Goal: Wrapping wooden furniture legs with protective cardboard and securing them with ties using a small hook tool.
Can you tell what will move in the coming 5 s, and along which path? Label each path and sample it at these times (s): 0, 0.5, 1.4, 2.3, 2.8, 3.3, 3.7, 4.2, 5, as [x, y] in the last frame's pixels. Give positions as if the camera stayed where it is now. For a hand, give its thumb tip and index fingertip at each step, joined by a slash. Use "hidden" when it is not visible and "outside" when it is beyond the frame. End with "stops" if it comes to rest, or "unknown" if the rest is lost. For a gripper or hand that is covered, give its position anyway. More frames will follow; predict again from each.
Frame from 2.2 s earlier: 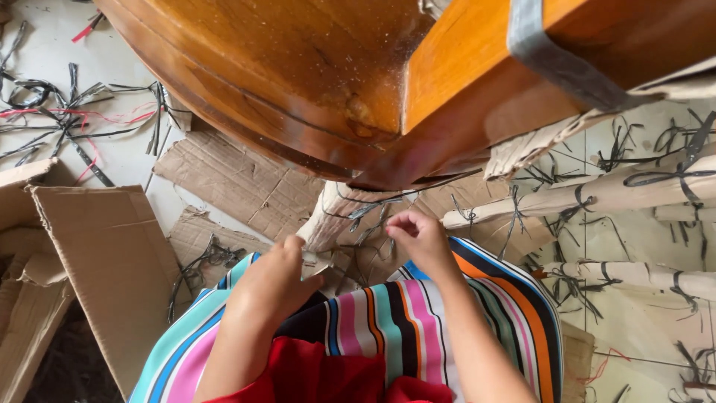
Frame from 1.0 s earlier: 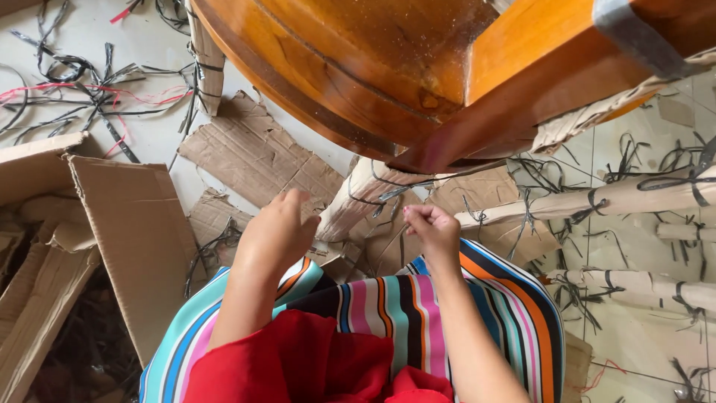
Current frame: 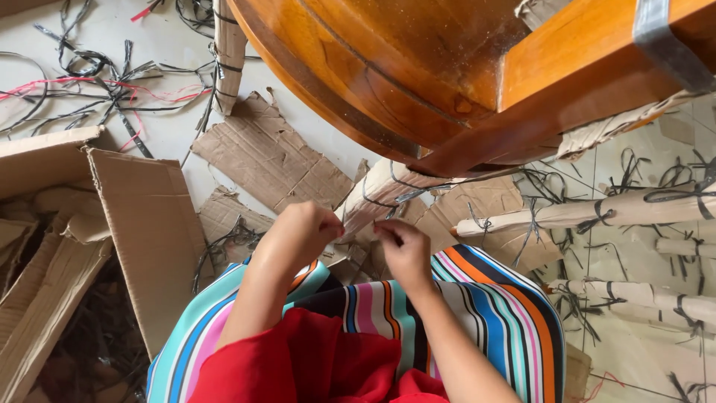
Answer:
black plastic tie: [360, 227] [384, 230] [366, 230] [364, 240] [343, 219] [352, 219] [355, 223] [363, 226] [355, 221]
left hand: [337, 233]/[340, 233] [365, 248]/[382, 244] [364, 257]/[369, 254] [355, 249]/[352, 249] [325, 184]/[335, 196] [334, 192]/[340, 205] [349, 217]/[352, 229] [351, 222]/[350, 220] [352, 225]/[352, 219]
right hand: [381, 227]/[373, 226] [367, 254]/[366, 250] [363, 236]/[355, 241] [381, 234]/[367, 233] [343, 242]/[334, 249] [374, 242]/[364, 235] [354, 237]/[351, 255] [370, 241]/[371, 258] [353, 229]/[358, 224]

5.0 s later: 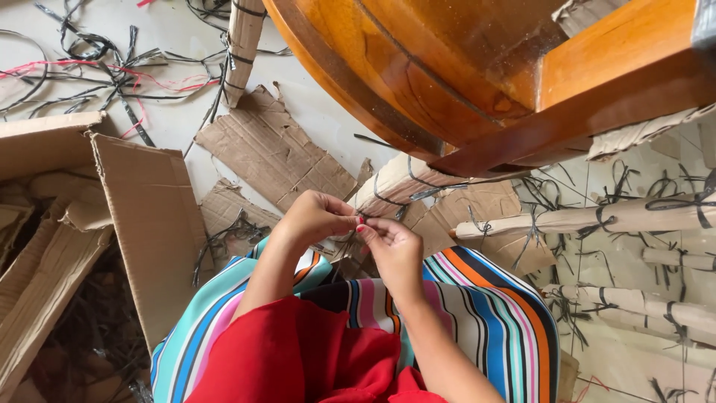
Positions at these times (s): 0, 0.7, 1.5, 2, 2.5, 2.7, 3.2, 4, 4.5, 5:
black plastic tie: hidden hidden hidden hidden hidden hidden hidden [399, 212] [331, 204] [364, 243]
left hand: [357, 222]/[357, 217] [359, 216]/[351, 218] [351, 224]/[349, 218] [355, 226]/[353, 223] [350, 207]/[346, 201] [337, 205]/[332, 199] [330, 231]/[326, 217] [343, 188]/[362, 161] [321, 224]/[325, 212] [352, 252]/[347, 252]
right hand: [359, 226]/[364, 221] [357, 223]/[357, 217] [365, 222]/[374, 226] [367, 223]/[376, 225] [375, 238]/[382, 239] [378, 267]/[378, 272] [384, 271]/[382, 268] [394, 214]/[392, 221] [373, 212]/[376, 223] [379, 245]/[376, 240]

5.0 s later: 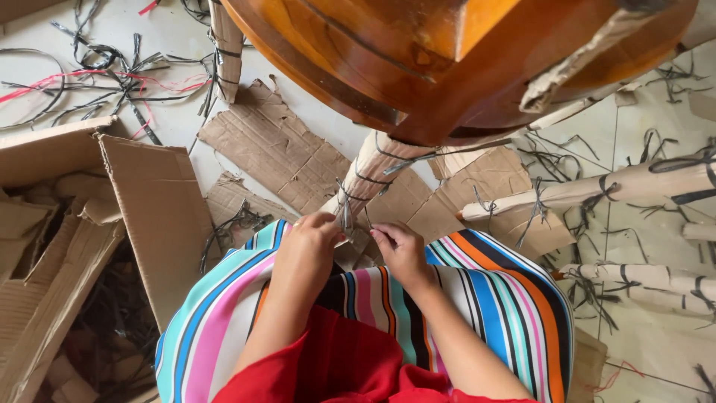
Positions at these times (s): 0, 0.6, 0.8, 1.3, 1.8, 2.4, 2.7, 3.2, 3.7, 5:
black plastic tie: [358, 227] [377, 213] [370, 222] [364, 225] [358, 233] [356, 231] [359, 214] [363, 208] [365, 213] [359, 216]
left hand: [343, 236]/[339, 236] [365, 237]/[369, 227] [364, 232]/[367, 231] [360, 220]/[352, 228] [340, 230]/[346, 235] [336, 233]/[335, 228] [304, 231]/[312, 230] [358, 215]/[351, 228] [366, 213]/[360, 217] [367, 216]/[365, 219]
right hand: [374, 229]/[372, 225] [372, 237]/[369, 231] [377, 230]/[371, 221] [373, 226]/[365, 223] [367, 234]/[361, 234] [363, 235]/[361, 229] [374, 208]/[378, 203] [373, 202]/[375, 194] [379, 221]/[375, 219] [367, 230]/[360, 231]

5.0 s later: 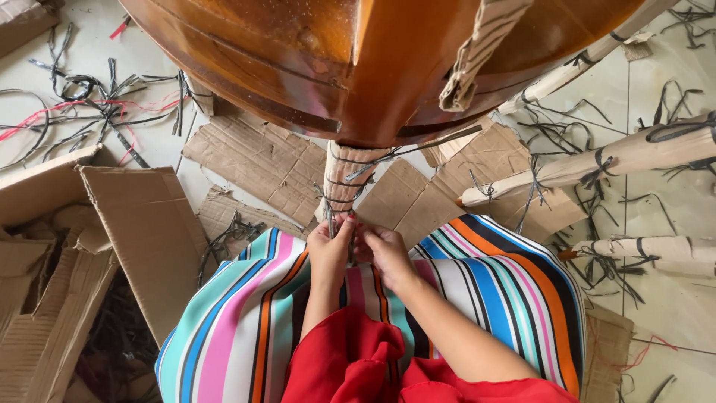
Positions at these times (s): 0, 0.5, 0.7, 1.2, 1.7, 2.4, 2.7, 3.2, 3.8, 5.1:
black plastic tie: [348, 216] [352, 215] [348, 215] [346, 216] [355, 215] [350, 214] [350, 210] [333, 206] stops
left hand: [355, 216]/[354, 218] [352, 218]/[351, 216] [353, 220]/[349, 218] [346, 221]/[345, 216] [351, 220]/[348, 218] [337, 222]/[339, 218] [338, 222]/[339, 220] [255, 142]/[261, 111] [255, 83]/[231, 33] unknown
right hand: [359, 228]/[353, 230] [355, 216]/[355, 213] [351, 212]/[353, 208] [359, 220]/[346, 213] [355, 218]/[352, 221] [359, 210]/[361, 210] [365, 194]/[369, 193] [415, 177]/[412, 154] [422, 103]/[417, 82] [183, 356]/[181, 346]

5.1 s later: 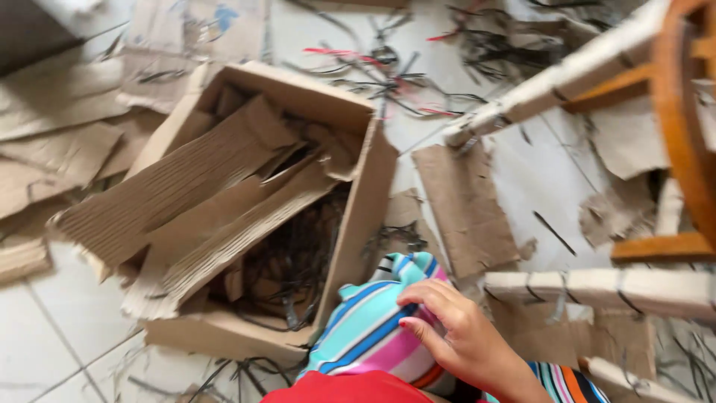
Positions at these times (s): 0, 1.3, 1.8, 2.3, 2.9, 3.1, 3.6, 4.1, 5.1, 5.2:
black plastic tie: hidden [290, 268] [293, 253] [416, 221] [562, 399] [559, 399] [559, 354] [521, 332] [500, 282] [488, 283]
black plastic tie scrap: hidden hidden hidden hidden [491, 248] [524, 248] stops
right hand: [404, 320]/[401, 308] [301, 270]/[309, 270] [304, 242]/[300, 242] [456, 231]/[451, 231] [576, 368]/[580, 343] [563, 382]/[570, 362] [574, 364]/[573, 351] [563, 369]/[556, 362] [550, 286]/[561, 283] [536, 286]/[546, 273]

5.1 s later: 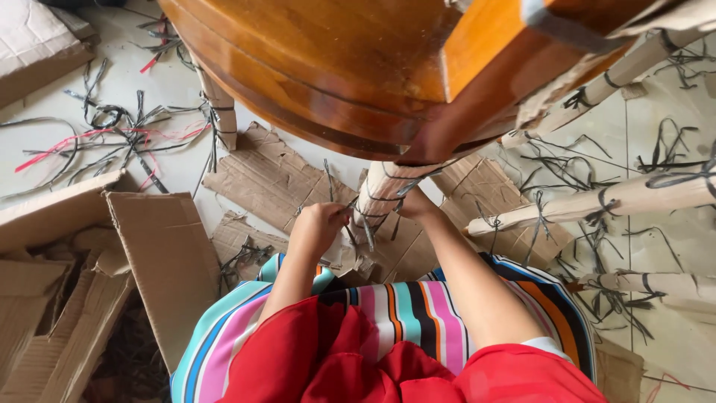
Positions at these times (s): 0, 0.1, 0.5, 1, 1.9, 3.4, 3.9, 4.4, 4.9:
black plastic tie: [349, 229] [347, 236] [356, 264] [365, 255] [367, 249] [354, 238] [361, 237] [369, 239] [375, 247]
left hand: [347, 220]/[347, 210] [346, 228]/[344, 219] [352, 252]/[349, 247] [366, 244]/[361, 243] [364, 254]/[361, 250] [330, 233]/[335, 241] [335, 230]/[344, 239] [370, 241]/[367, 242] [372, 240]/[369, 239]
right hand: [387, 199]/[392, 189] [381, 206]/[382, 189] [385, 246]/[378, 241] [364, 271]/[357, 270] [367, 247]/[377, 241] [382, 244]/[382, 254] [383, 233]/[381, 243] [376, 233]/[380, 252] [382, 249]/[386, 264]

